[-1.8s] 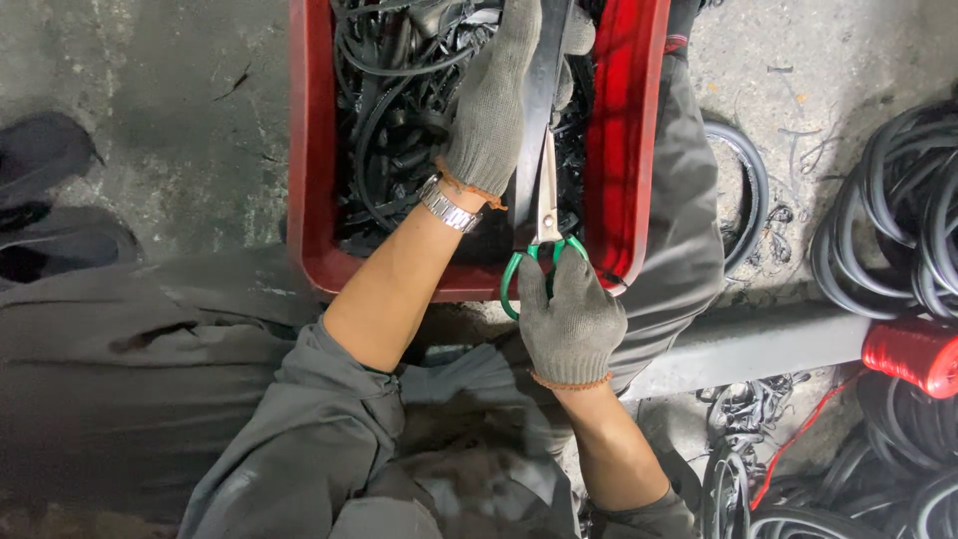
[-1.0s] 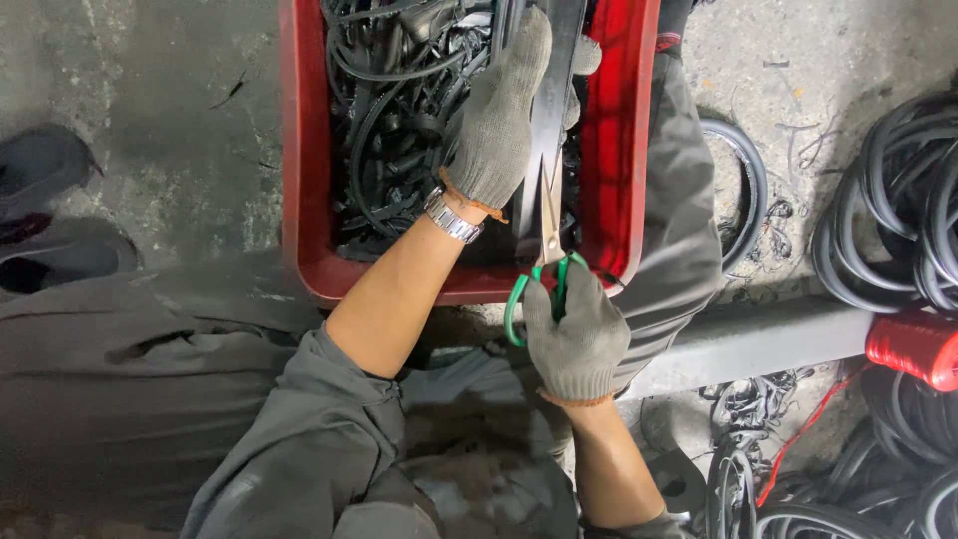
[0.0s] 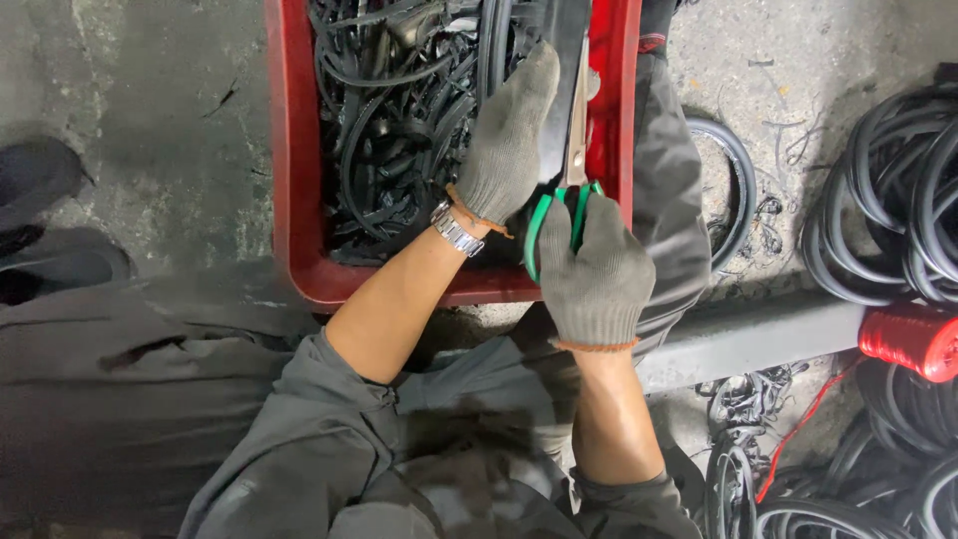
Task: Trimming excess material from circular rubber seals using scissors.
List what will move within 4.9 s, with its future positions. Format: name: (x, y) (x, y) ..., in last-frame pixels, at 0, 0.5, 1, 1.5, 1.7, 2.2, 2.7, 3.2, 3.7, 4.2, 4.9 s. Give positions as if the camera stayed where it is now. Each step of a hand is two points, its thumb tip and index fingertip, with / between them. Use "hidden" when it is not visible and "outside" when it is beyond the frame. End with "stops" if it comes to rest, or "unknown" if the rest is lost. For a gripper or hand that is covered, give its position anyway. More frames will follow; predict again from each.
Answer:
green-handled scissors: (575, 165) (559, 208) (567, 161) (596, 139) (574, 192) (564, 229) (544, 240) (542, 221) (541, 202) (545, 181) (572, 99)
wide black rubber ring seal: (561, 90) (551, 90) (552, 85) (566, 97) (547, 100) (536, 91) (540, 100) (530, 90) (528, 90) (532, 82) (543, 83)
left hand: (547, 70)/(586, 74) (532, 63)/(580, 73) (543, 104)/(554, 60) (539, 49)/(544, 12) outside (514, 38)/(569, 29) (518, 55)/(568, 46) (511, 45)/(554, 38) (510, 62)/(515, 23) (516, 64)/(523, 32) (525, 77)/(535, 57)
right hand: (559, 203)/(578, 208) (540, 244)/(563, 242) (542, 201)/(575, 224) (588, 175)/(606, 203) (567, 232)/(576, 233) (555, 265)/(556, 264) (524, 273)/(557, 263) (518, 259)/(555, 255) (519, 242)/(552, 245) (522, 227)/(552, 236) (552, 142)/(589, 177)

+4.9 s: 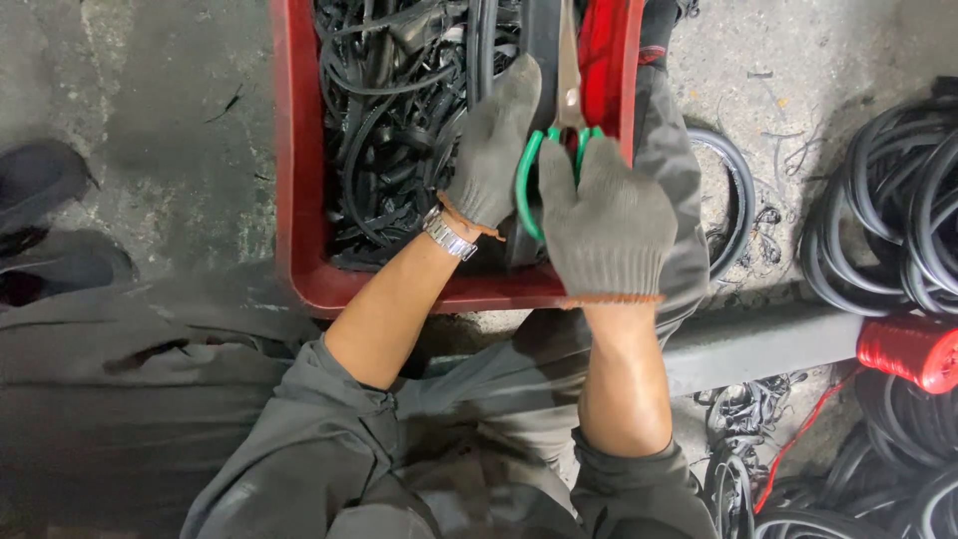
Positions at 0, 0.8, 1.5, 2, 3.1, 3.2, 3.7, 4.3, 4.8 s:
green-handled scissors: (570, 102) (577, 259) (549, 263) (529, 241) (534, 177) (533, 171) (532, 227) (534, 169) (558, 100)
wide black rubber ring seal: (543, 87) (566, 107) (520, 108) (518, 101) (518, 92) (519, 90) (520, 97) (516, 88) (533, 89)
left hand: (526, 81)/(535, 62) outside/(613, 12) (496, 27)/(548, 22) (491, 34)/(538, 43) (492, 59)/(506, 28) (488, 47)/(538, 57) (493, 41)/(539, 34) (508, 94)/(495, 44) (505, 73)/(515, 49)
right hand: (551, 143)/(588, 178) (567, 299)/(578, 283) (532, 296)/(553, 284) (509, 274)/(542, 273) (518, 215)/(542, 222) (512, 209)/(539, 222) (510, 260)/(538, 256) (514, 213)/(542, 231) (539, 140)/(573, 176)

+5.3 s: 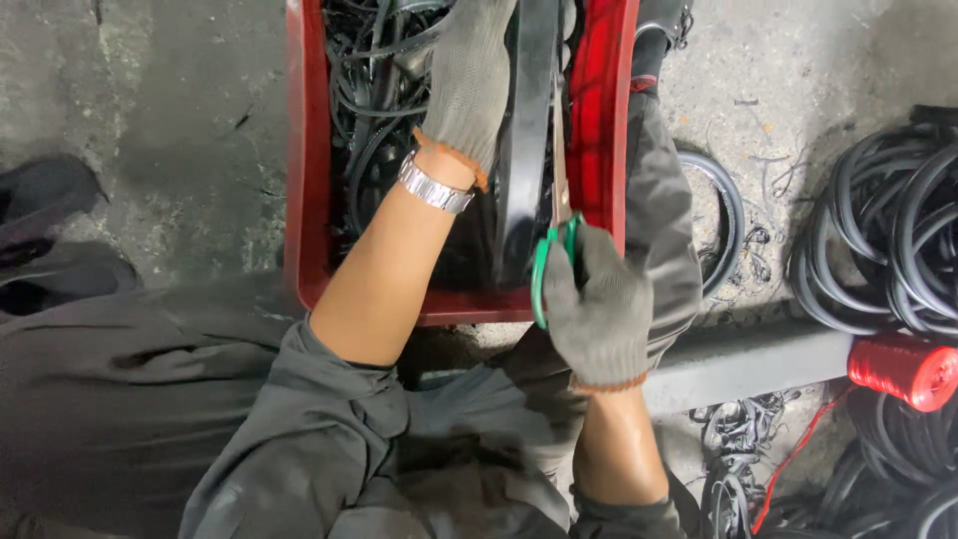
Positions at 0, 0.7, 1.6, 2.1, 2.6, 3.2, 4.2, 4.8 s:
green-handled scissors: (561, 198) (522, 269) (530, 199) (550, 162) (558, 222) (537, 268) (527, 231) (533, 211)
wide black rubber ring seal: (531, 120) (524, 114) (518, 106) (536, 99) (542, 128) (538, 127) (513, 119) (516, 118)
left hand: (497, 5)/outside (501, 55)/(559, 52) (502, 71)/(538, 41) (507, 78)/(554, 78) (519, 44)/(549, 21) (512, 70)/(577, 63) (493, 72)/(538, 52) (499, 80)/(544, 58)
right hand: (553, 240)/(562, 248) (508, 302)/(527, 288) (510, 240)/(537, 239) (523, 200)/(550, 220) (549, 258)/(554, 251) (516, 301)/(547, 294) (506, 271)/(538, 272) (513, 255)/(545, 266)

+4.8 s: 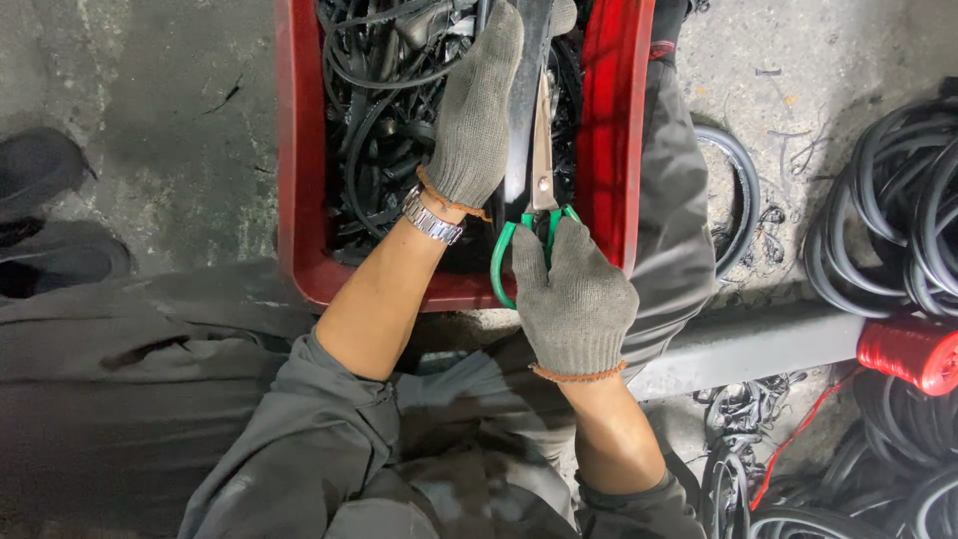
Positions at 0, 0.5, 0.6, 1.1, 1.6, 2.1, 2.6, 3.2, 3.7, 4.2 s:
green-handled scissors: (542, 186) (568, 141) (598, 95) (594, 177) (592, 222) (557, 247) (538, 222) (575, 148) (590, 212) (573, 183)
wide black rubber ring seal: (525, 82) (542, 86) (561, 92) (565, 102) (558, 73) (546, 82) (532, 89) (557, 88) (552, 103) (560, 83)
left hand: (508, 37)/(558, 15) (521, 52)/(558, 25) (542, 71)/(554, 31) outside outside outside/(583, 37) (505, 24)/(558, 30) (536, 66)/(549, 36) (539, 92)/(537, 51) (544, 82)/(550, 50)
right hand: (520, 233)/(552, 245) (540, 184)/(575, 208) (578, 139)/(601, 175) (598, 222)/(574, 221) (579, 260)/(570, 251) (545, 283)/(565, 274) (514, 258)/(552, 252) (552, 189)/(577, 211) (584, 248)/(579, 250) (554, 225)/(582, 240)

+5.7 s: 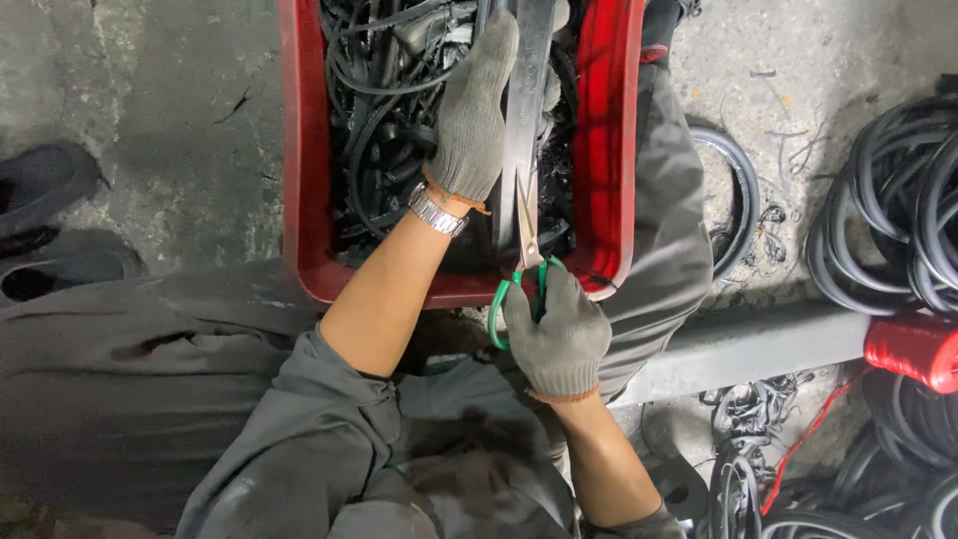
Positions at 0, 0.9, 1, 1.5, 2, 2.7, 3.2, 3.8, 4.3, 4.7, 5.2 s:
green-handled scissors: (528, 249) (542, 172) (547, 157) (563, 192) (578, 216) (525, 239) (525, 222) (531, 198) (568, 150) (551, 209) (542, 170)
wide black rubber ring seal: (524, 97) (525, 86) (529, 86) (543, 105) (569, 86) (515, 92) (511, 89) (522, 83) (541, 95) (534, 95) (526, 83)
left hand: (500, 33)/(550, 50) (506, 32)/(557, 38) (524, 51)/(554, 63) (505, 11)/outside outside outside/(545, 24) outside/(532, 16) (500, 40)/(540, 29) (524, 74)/(520, 26) (509, 44)/(552, 36) (518, 80)/(507, 29)
right hand: (512, 282)/(542, 274) (522, 212)/(546, 233) (525, 196)/(552, 221) (559, 226)/(560, 227) (570, 250)/(566, 258) (504, 271)/(540, 267) (503, 260)/(540, 261) (508, 237)/(540, 244) (557, 183)/(570, 197) (543, 246)/(556, 247) (521, 211)/(551, 234)

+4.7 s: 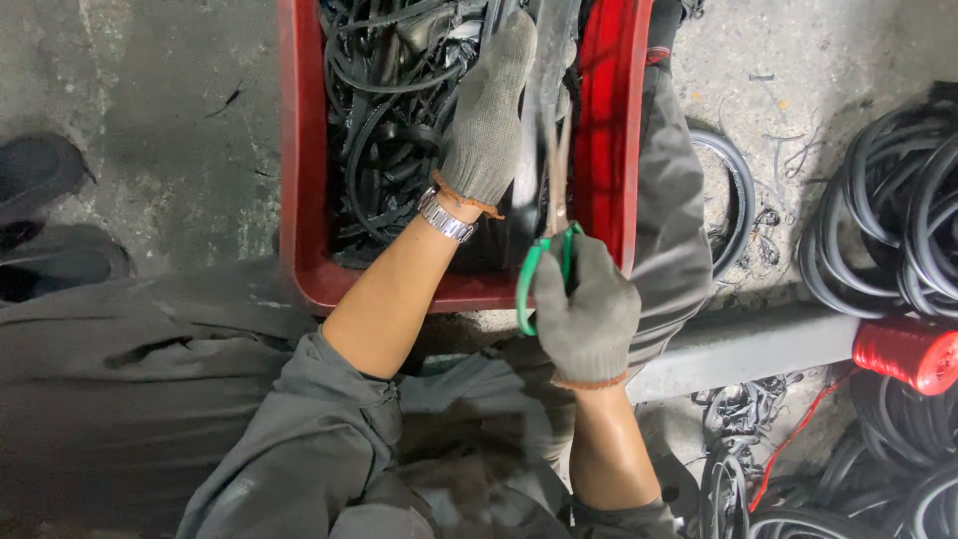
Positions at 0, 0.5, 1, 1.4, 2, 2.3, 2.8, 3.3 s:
green-handled scissors: (557, 210) (549, 170) (583, 104) (575, 188) (551, 248) (533, 252) (539, 212) (582, 206)
wide black rubber ring seal: (540, 93) (533, 81) (556, 81) (549, 106) (544, 91) (528, 93) (526, 93) (502, 104)
left hand: (516, 40)/(560, 32) (525, 78)/(514, 25) (537, 71)/(539, 38) (521, 14)/outside outside/(568, 39) (504, 33)/(553, 33) (502, 33)/(548, 24) (477, 10)/(526, 32)
right hand: (549, 248)/(561, 248) (527, 212)/(556, 236) (562, 150)/(593, 181) (577, 220)/(580, 233) (539, 288)/(559, 284) (516, 286)/(544, 280) (518, 252)/(551, 256) (561, 245)/(550, 239)

